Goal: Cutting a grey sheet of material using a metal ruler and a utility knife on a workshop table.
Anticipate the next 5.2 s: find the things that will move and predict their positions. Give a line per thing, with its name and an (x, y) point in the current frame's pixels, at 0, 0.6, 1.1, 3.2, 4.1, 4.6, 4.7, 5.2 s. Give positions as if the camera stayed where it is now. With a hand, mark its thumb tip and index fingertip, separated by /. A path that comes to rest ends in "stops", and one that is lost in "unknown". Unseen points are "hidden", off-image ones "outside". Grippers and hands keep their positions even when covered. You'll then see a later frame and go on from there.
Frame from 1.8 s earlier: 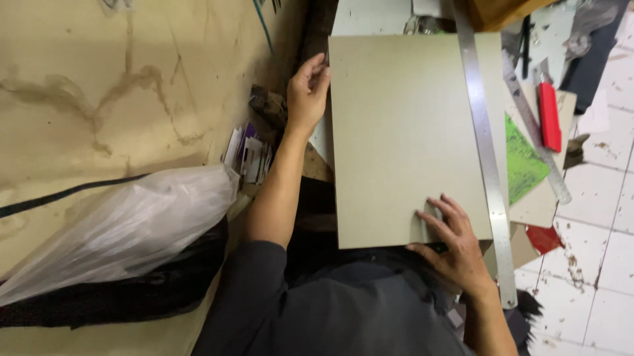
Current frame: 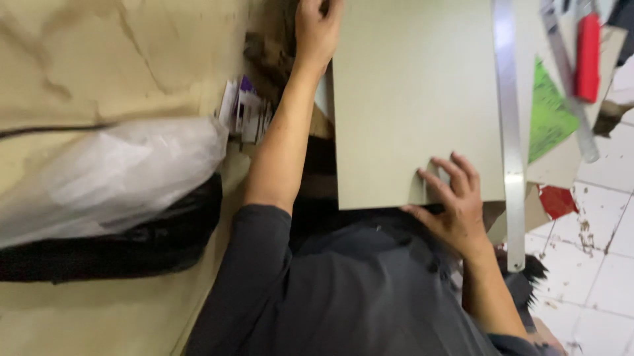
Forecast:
grey sheet of board: (428, 94) (437, 92) (444, 89) (471, 81) (446, 94) (465, 84) stops
long metal ruler: (508, 91) (508, 91) (508, 91) (508, 91) (501, 96) (445, 87) stops
left hand: outside outside outside outside (450, 42)/(454, 9) (447, 33)/(459, 0) (447, 32)/outside (452, 34)/outside
right hand: (406, 206)/(422, 172) (407, 208)/(426, 174) (412, 209)/(433, 173) (491, 215)/(513, 203) (509, 230)/(535, 204) (449, 233)/(479, 210) (446, 228)/(478, 204) (445, 222)/(472, 196)

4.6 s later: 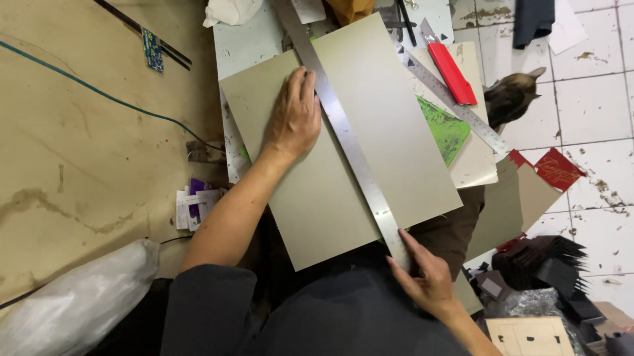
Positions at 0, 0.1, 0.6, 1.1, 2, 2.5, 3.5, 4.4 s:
right hand: (390, 262)/(404, 232) (386, 258)/(400, 227) (382, 253)/(394, 221) (383, 254)/(396, 223) (382, 253)/(396, 224) (381, 252)/(395, 222) (383, 256)/(397, 227) (387, 256)/(398, 227)

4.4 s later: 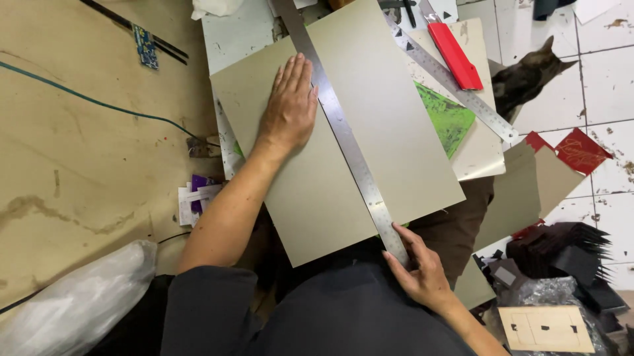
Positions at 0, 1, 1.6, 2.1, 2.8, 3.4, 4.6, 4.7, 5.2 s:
red utility knife: (451, 50) (451, 50) (451, 50) (451, 50) (451, 50) (453, 43) (317, 55) (331, 88) (412, 249)
left hand: (315, 89)/(307, 60) (317, 89)/(308, 60) (336, 100)/(313, 62) (350, 140)/(314, 69) (346, 142)/(314, 71) (348, 146)/(315, 75) (350, 145)/(320, 68) (350, 147)/(317, 68) (353, 143)/(316, 69)
right hand: (387, 256)/(399, 227) (386, 256)/(398, 225) (388, 256)/(399, 224) (387, 256)/(397, 224) (399, 254)/(404, 224) (449, 60)/(460, 49) (347, 86)/(326, 58) (336, 135)/(342, 85) (426, 297)/(421, 252)

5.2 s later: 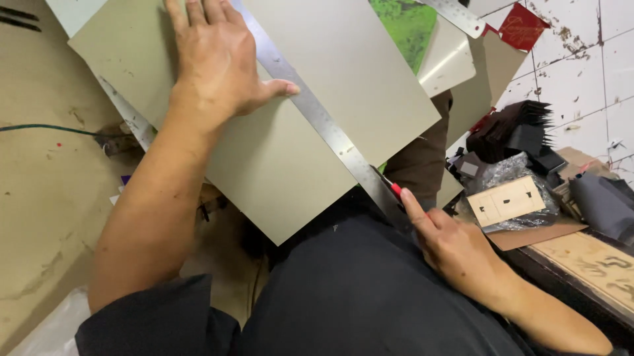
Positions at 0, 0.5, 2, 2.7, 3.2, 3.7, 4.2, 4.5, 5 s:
red utility knife: (400, 196) (391, 118) (390, 180) (421, 156) outside outside (380, 170) (399, 197) (332, 71)
left hand: (301, 89)/outside (300, 94)/outside (302, 87)/outside (300, 89)/outside (295, 92)/(225, 2) (295, 87)/outside (300, 84)/outside (299, 85)/outside (297, 87)/outside
right hand: (421, 234)/(407, 193) (411, 156)/(398, 107) (417, 224)/(395, 178) (454, 206)/(432, 147) outside outside (417, 215)/(386, 165) (428, 238)/(405, 195) (376, 116)/(338, 61)

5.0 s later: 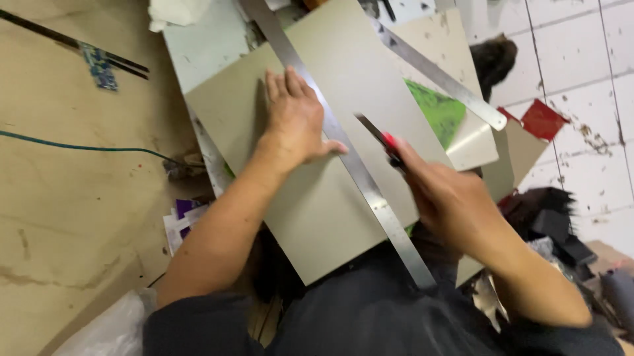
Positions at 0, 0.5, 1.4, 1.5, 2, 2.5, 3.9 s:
red utility knife: (394, 148) (305, 47) (423, 245) (427, 254) (435, 250) (317, 57) (301, 46)
right hand: (419, 185)/(396, 141) (316, 76)/(307, 44) (443, 287)/(428, 241) (447, 300)/(431, 251) (467, 296)/(436, 246) (334, 82)/(315, 59) (316, 72)/(307, 46)

